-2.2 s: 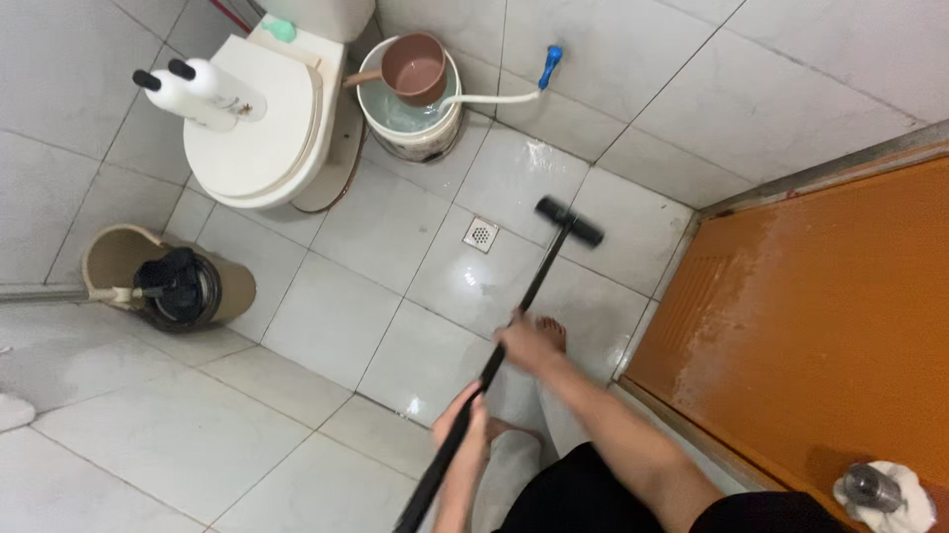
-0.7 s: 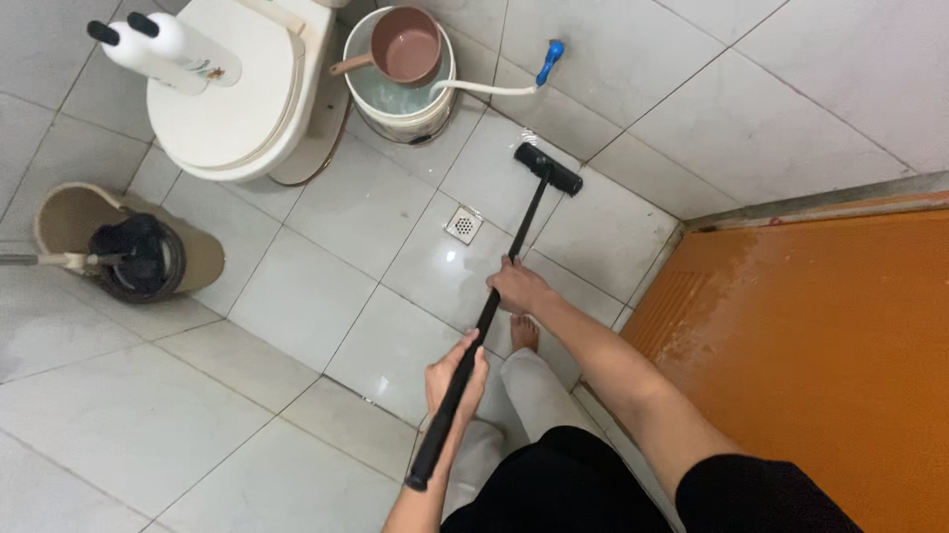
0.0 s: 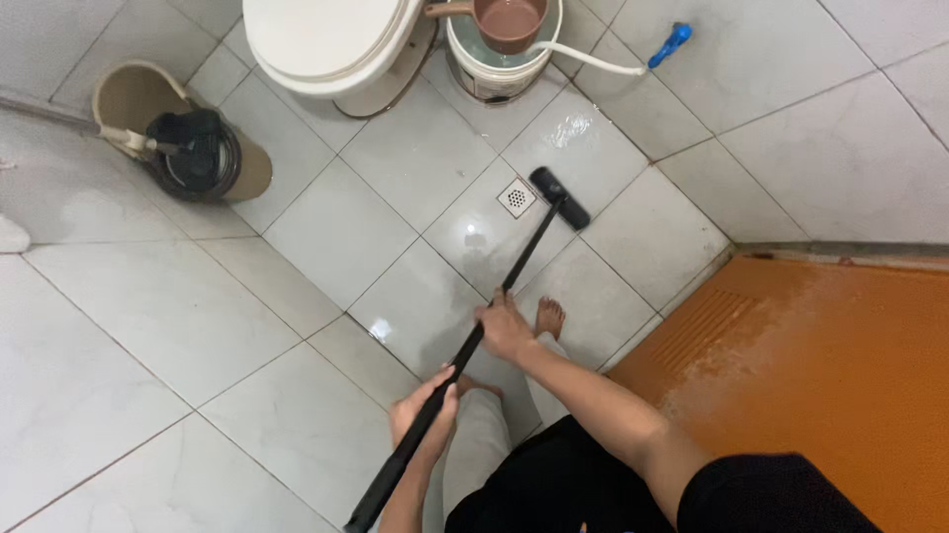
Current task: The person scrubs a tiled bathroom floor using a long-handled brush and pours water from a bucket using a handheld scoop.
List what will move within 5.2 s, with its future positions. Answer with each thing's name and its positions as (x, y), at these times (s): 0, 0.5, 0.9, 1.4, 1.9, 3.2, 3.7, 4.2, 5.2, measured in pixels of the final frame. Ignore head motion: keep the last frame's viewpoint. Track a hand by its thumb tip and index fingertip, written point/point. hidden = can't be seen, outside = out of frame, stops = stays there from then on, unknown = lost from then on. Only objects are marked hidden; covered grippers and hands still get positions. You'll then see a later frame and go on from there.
black long-handled floor brush: (470, 343) (512, 280) (431, 329) (518, 274) (438, 305) (432, 311) (501, 264) (445, 302) (460, 264)
left hand: (453, 391)/(449, 372) (499, 314)/(494, 295) (405, 371)/(400, 353) (501, 306)/(493, 289) (414, 343)/(408, 325) (417, 340)/(409, 323) (486, 292)/(479, 275) (425, 332)/(417, 319) (434, 287)/(428, 275)
right hand: (482, 337)/(479, 319) (527, 269)/(526, 258) (449, 320)/(450, 308) (530, 262)/(532, 254) (462, 304)/(465, 279) (463, 290)/(460, 272) (530, 235)/(523, 221) (472, 287)/(474, 270) (491, 248)/(493, 235)

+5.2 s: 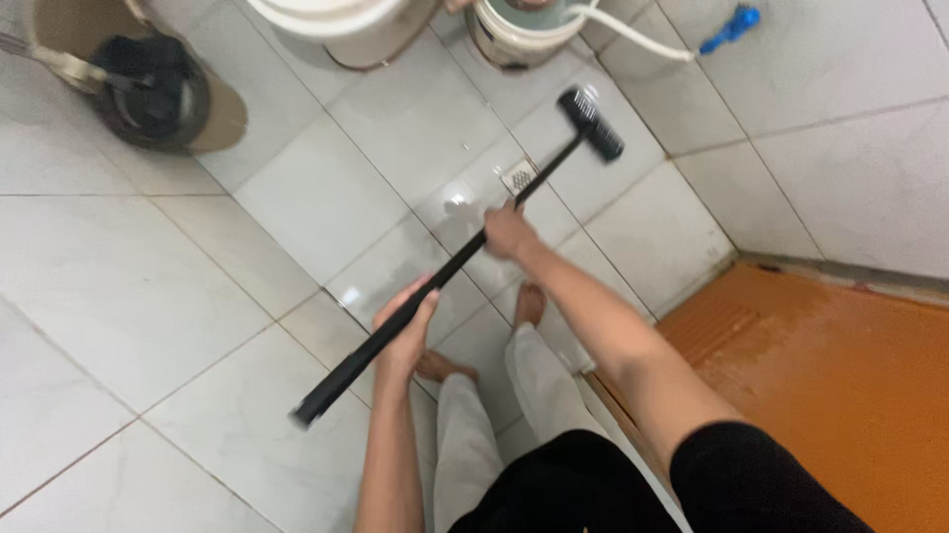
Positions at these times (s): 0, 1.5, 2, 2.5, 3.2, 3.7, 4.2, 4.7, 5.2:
black long-handled floor brush: (460, 259) (413, 294) (405, 295) (479, 227) (477, 236) (460, 255) (408, 305) (469, 229) (453, 274)
left hand: (434, 291)/(428, 275) (396, 322)/(387, 305) (382, 328)/(373, 312) (463, 258)/(451, 240) (459, 266)/(448, 251) (450, 281)/(440, 263) (377, 359)/(370, 338) (442, 270)/(436, 254) (439, 309)/(428, 293)
right hand: (491, 240)/(495, 226) (449, 269)/(460, 250) (443, 271)/(448, 248) (504, 216)/(514, 200) (503, 216)/(507, 203) (486, 232)/(494, 215) (440, 286)/(450, 269) (494, 217)/(499, 196) (480, 258)/(489, 240)

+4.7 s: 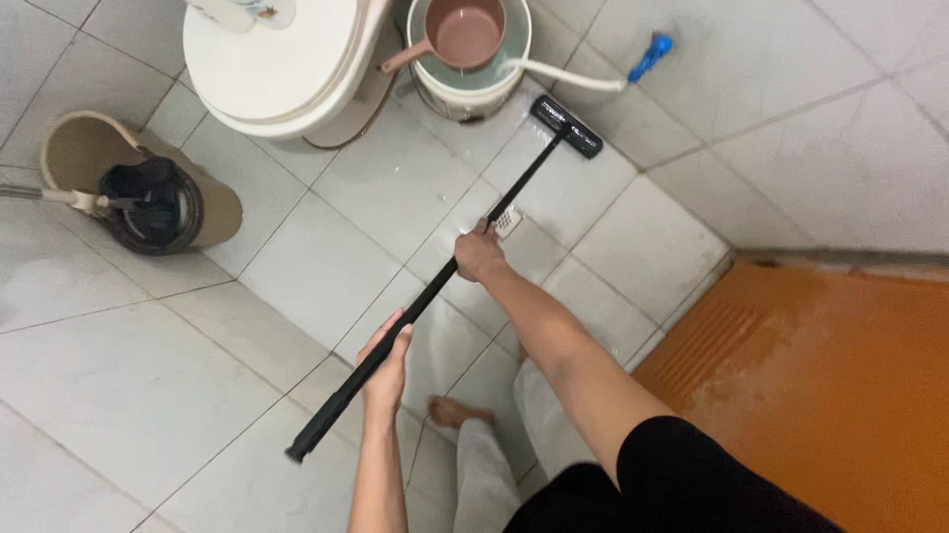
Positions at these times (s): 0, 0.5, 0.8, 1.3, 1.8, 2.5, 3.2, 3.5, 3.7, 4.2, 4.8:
black long-handled floor brush: (437, 283) (426, 330) (433, 352) (492, 319) (514, 354) (382, 299) (225, 74) (253, 26) outside outside outside
brownish-pink plastic water scoop: (464, 28) (464, 28) (464, 28) (464, 28) (464, 28) (464, 28) (464, 28) (464, 28) (471, 37) (478, 41) (466, 53)
left hand: (406, 332)/(400, 317) (404, 371)/(395, 357) (409, 401)/(400, 384) (475, 369)/(465, 352) (514, 404)/(504, 383) (351, 346)/(344, 329) (178, 59)/(141, 12) outside outside outside outside/(283, 0)
right hand: (466, 264)/(468, 243) (457, 307)/(464, 287) (462, 318)/(469, 308) (509, 299)/(513, 288) (529, 319)/(533, 306) (407, 289)/(407, 259) (458, 173)/(471, 178) (447, 134)/(459, 148) (428, 120)/(439, 117) (436, 124)/(440, 139) (477, 128)/(482, 126)

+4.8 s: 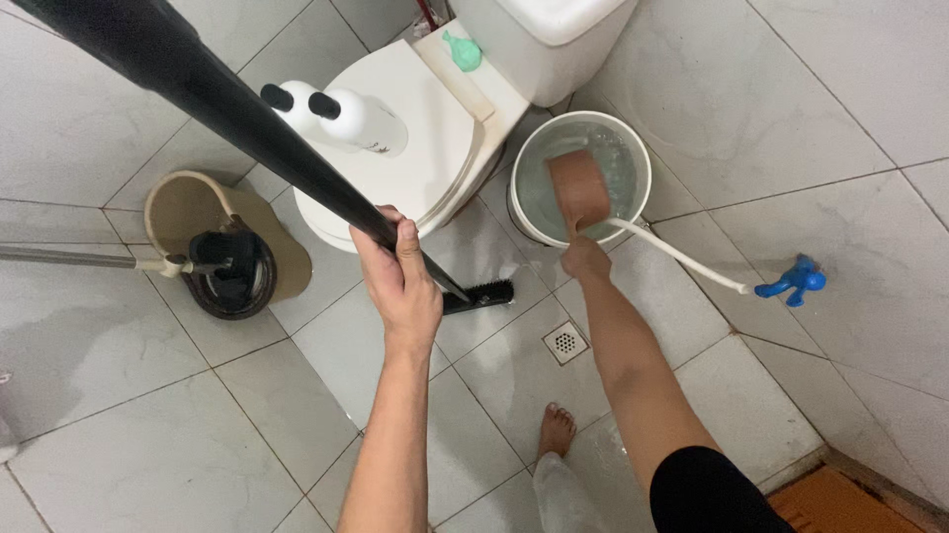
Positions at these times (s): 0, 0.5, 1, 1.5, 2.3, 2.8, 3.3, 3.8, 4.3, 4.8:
black long-handled floor brush: (356, 212) (332, 320) (282, 476) (298, 517) (275, 528) outside outside outside outside outside
brownish-pink plastic water scoop: (578, 188) (581, 268) (629, 503) outside (655, 444) outside stops
left hand: (405, 222)/(403, 221) (373, 316)/(367, 311) (339, 454)/(335, 455) (344, 488)/(335, 496) (312, 494)/(300, 504) (348, 516)/(327, 510) outside outside outside outside
right hand: (569, 253)/(575, 250) (583, 294)/(589, 302) (633, 402)/(634, 417) (686, 442)/(680, 447) (648, 342)/(657, 334) (511, 376)/(516, 334) (383, 509)/(393, 487) (440, 490)/(439, 471) (440, 494)/(438, 492) outside/(404, 516)

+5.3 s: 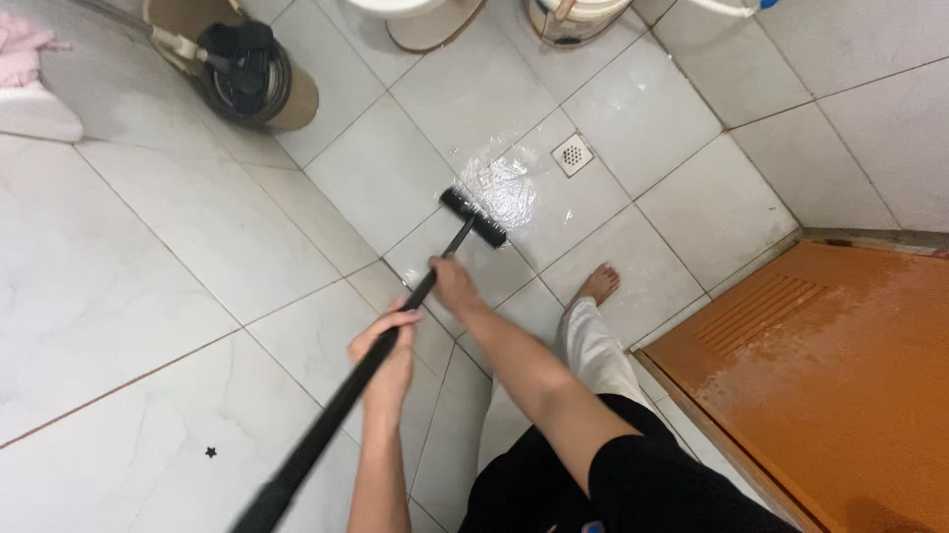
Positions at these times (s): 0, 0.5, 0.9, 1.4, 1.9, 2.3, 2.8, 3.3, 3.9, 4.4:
black long-handled floor brush: (396, 327) (372, 318) (438, 314) (445, 294) (468, 283) (451, 282) (460, 280) (444, 282) (421, 311) (381, 314)
left hand: (408, 321)/(415, 316) (397, 297)/(402, 299) (440, 324)/(444, 327) (450, 301)/(452, 289) (476, 285)/(476, 269) (471, 272)/(471, 261) (473, 270)/(476, 264) (452, 278)/(453, 275) (412, 330)/(412, 324) (381, 326)/(382, 317)
right hand: (438, 279)/(429, 271) (439, 257)/(433, 252) (485, 264)/(476, 249) (488, 249)/(487, 240) (508, 249)/(498, 224) (507, 234)/(505, 228) (506, 234)/(507, 225) (485, 246)/(487, 234) (447, 276)/(448, 267) (428, 293)/(430, 287)

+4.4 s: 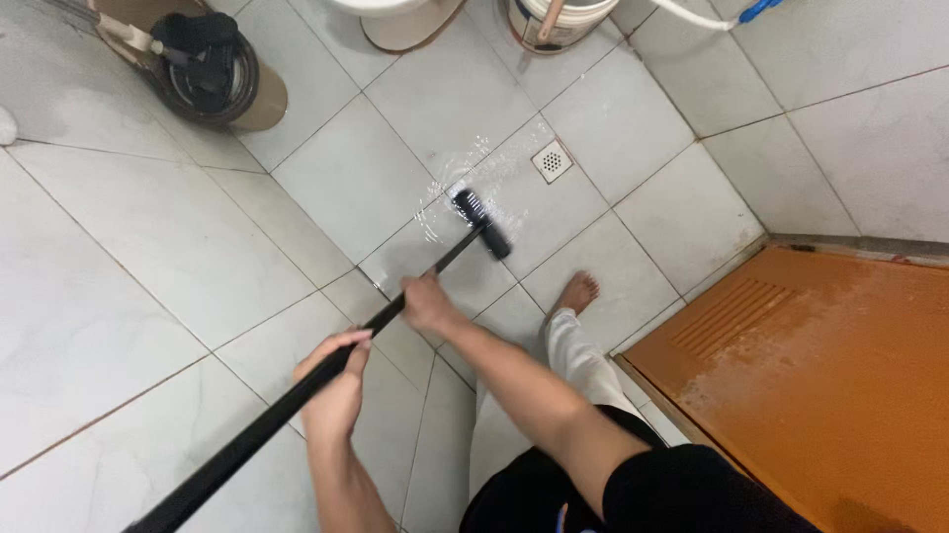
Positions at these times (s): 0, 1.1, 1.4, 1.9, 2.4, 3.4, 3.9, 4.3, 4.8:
black long-handled floor brush: (363, 333) (364, 306) (380, 344) (456, 362) (455, 363) (418, 373) (472, 326) (387, 371) (481, 338)
left hand: (368, 348)/(369, 339) (407, 287)/(408, 283) (415, 325)/(411, 321) (477, 354)/(478, 351) (474, 363)/(473, 358) (443, 369)/(437, 364) (493, 328)/(485, 316) (413, 380)/(400, 365) (513, 342)/(503, 326)
right hand: (410, 308)/(413, 301) (430, 261)/(430, 251) (446, 269)/(455, 252) (487, 301)/(486, 294) (485, 329)/(476, 301) (466, 341)/(458, 313) (512, 274)/(505, 257) (430, 335)/(418, 317) (518, 288)/(512, 274)

